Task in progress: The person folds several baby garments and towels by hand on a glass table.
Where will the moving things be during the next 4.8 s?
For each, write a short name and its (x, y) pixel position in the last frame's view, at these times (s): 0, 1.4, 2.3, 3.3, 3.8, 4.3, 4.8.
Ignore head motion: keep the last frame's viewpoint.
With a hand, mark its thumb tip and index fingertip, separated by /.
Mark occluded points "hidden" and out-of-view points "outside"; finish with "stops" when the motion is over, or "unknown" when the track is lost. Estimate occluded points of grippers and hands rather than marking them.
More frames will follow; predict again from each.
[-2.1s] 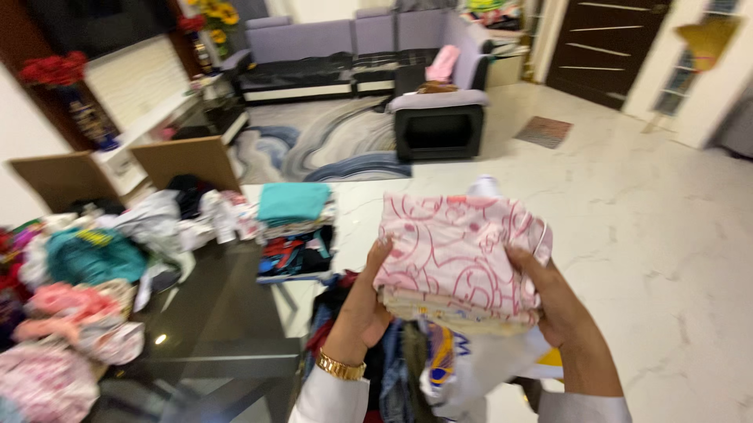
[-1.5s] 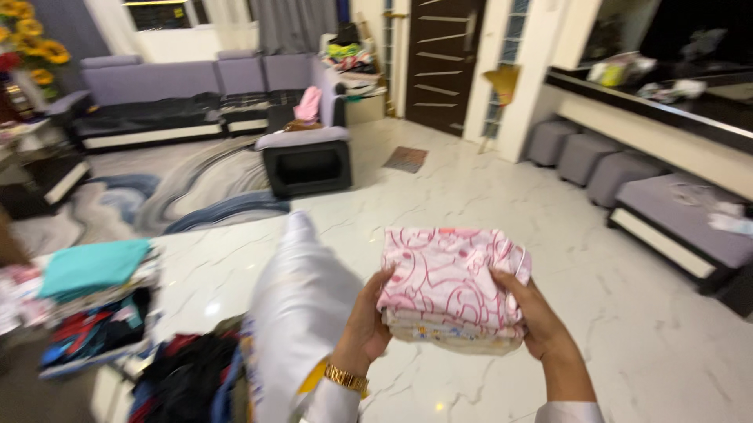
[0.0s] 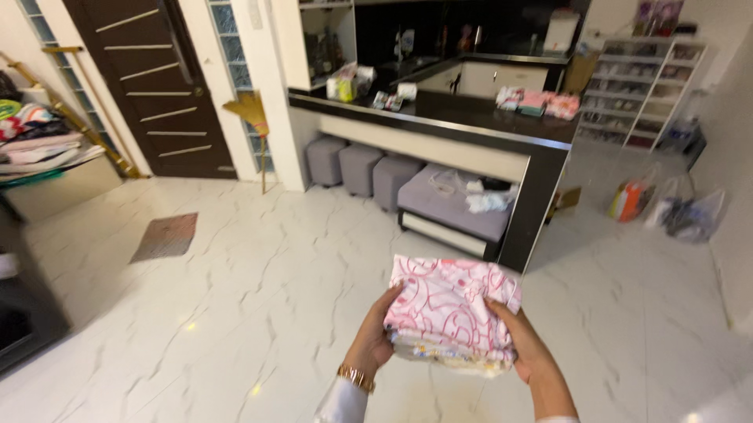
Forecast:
stack of folded clothes with pink cartoon-print top: (453, 313) (486, 133) (504, 104) (537, 108) (526, 116) (526, 115) (522, 108)
left hand: (400, 287)/(412, 286) (461, 115)/(467, 122) (485, 90)/(493, 97) (519, 106)/(522, 112) (523, 118)/(517, 127) (518, 101)/(500, 97) (515, 103)/(511, 100)
right hand: (490, 301)/(487, 294) (506, 126)/(505, 135) (519, 97)/(516, 105) (561, 96)/(553, 100) (544, 97)/(537, 106) (536, 102)/(544, 100) (518, 105)/(521, 101)

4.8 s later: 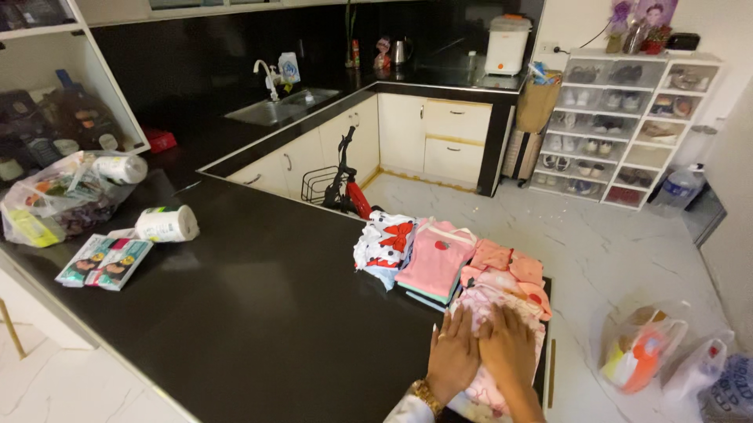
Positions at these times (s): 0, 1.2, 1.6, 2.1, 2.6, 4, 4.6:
left hand: (475, 337)/(467, 309) outside outside unknown
right hand: (488, 324)/(496, 305) outside outside unknown

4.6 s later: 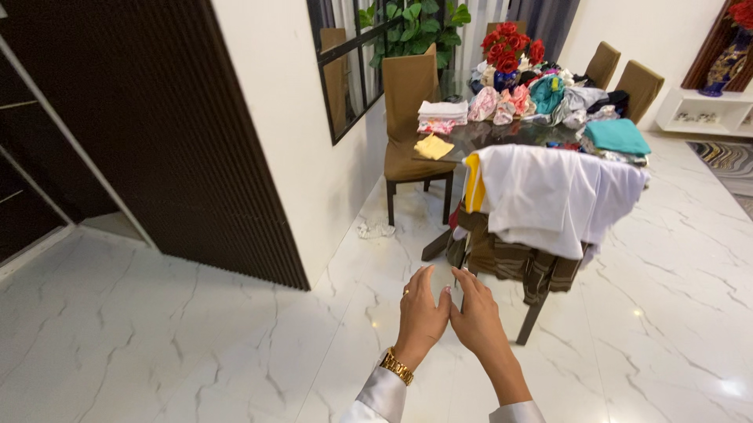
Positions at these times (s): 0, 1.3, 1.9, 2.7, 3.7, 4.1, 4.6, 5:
left hand: (446, 290)/(429, 267) (401, 172)/(395, 160) (416, 143)/(411, 135) (440, 117)/(438, 111) (471, 108)/(473, 103) (503, 113)/(504, 109) (522, 118)/(522, 114) (520, 120)/(521, 117)
right hand: (449, 300)/(455, 269) (404, 186)/(411, 167) (418, 154)/(423, 139) (440, 125)/(446, 115) (472, 118)/(478, 108) (504, 120)/(510, 113) (541, 147)/(548, 142) (544, 149)/(551, 147)

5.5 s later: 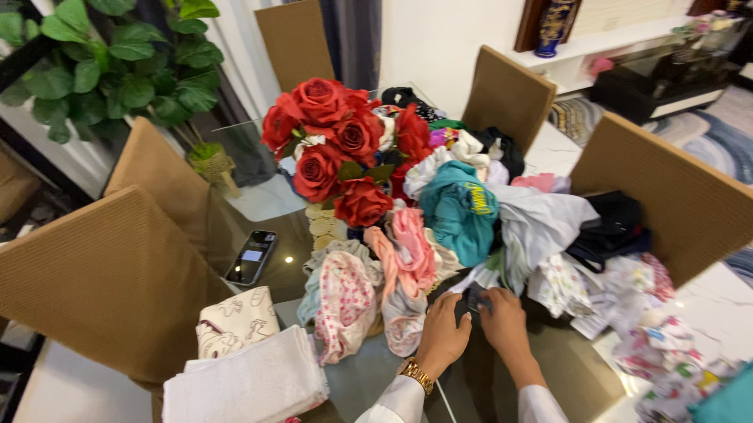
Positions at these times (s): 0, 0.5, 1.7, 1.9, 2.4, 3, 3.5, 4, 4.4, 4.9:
cream printed baby shorts: (442, 260) (440, 257) outside outside outside outside outside outside outside outside
left hand: (467, 316)/(458, 295) (426, 307)/(419, 288) (449, 377)/(456, 353) (427, 387)/(451, 389) (390, 385)/(396, 363) outside/(382, 418) outside outside outside outside
right hand: (481, 307)/(484, 295) (438, 280)/(441, 275) (530, 368)/(525, 357) (544, 390)/(537, 362) outside/(547, 414) outside outside outside outside outside

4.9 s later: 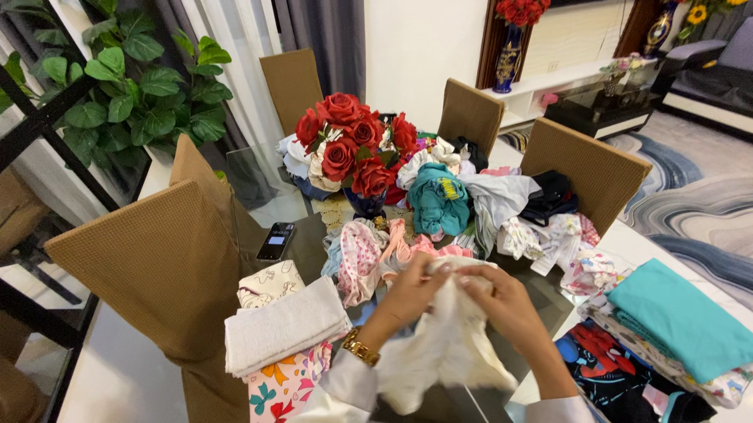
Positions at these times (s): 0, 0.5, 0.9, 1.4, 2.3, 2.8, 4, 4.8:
cream printed baby shorts: (447, 335) (468, 338) (441, 335) (458, 318) (441, 384) (434, 382) (430, 391) (471, 399)
left hand: (450, 273)/(440, 271) (483, 297)/(476, 265) (461, 265)/(449, 256) (397, 277)/(396, 266) (400, 376)/(406, 364) (407, 386)/(395, 355) (388, 365)/(387, 354) (461, 372)/(441, 354)
right hand: (468, 288)/(465, 280) (483, 292)/(478, 282) (475, 376)/(469, 363) (521, 311)/(527, 293) (444, 379)/(438, 364) (438, 375)/(446, 342) (462, 378)/(458, 352) (445, 422)/(437, 393)

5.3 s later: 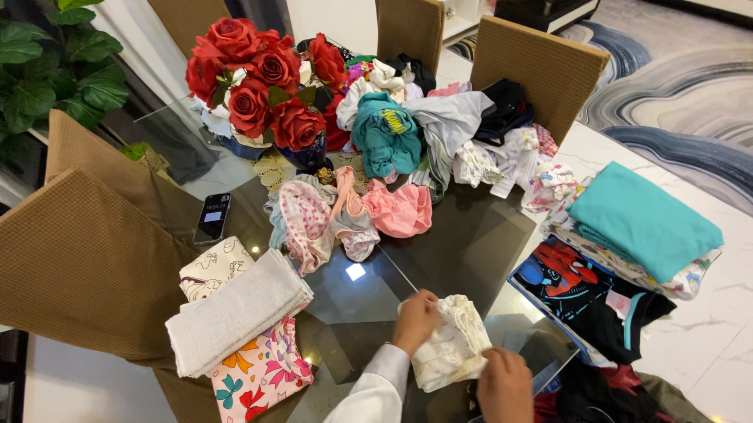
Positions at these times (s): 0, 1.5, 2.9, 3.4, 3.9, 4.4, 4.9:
cream printed baby shorts: (448, 342) (445, 331) (425, 339) (325, 302) (243, 281) (210, 257) (223, 258)
left hand: (436, 302)/(434, 300) (404, 314)/(407, 319) (412, 330)/(395, 336) (291, 291)/(287, 289) (202, 276)/(211, 263) (197, 264)/(183, 247) (206, 263)/(185, 253)
right hand: (488, 368)/(486, 355) (438, 339)/(441, 311) (429, 310)/(447, 298) (336, 268)/(346, 268) (258, 248)/(250, 243) (229, 252)/(219, 224) (246, 249)/(231, 227)

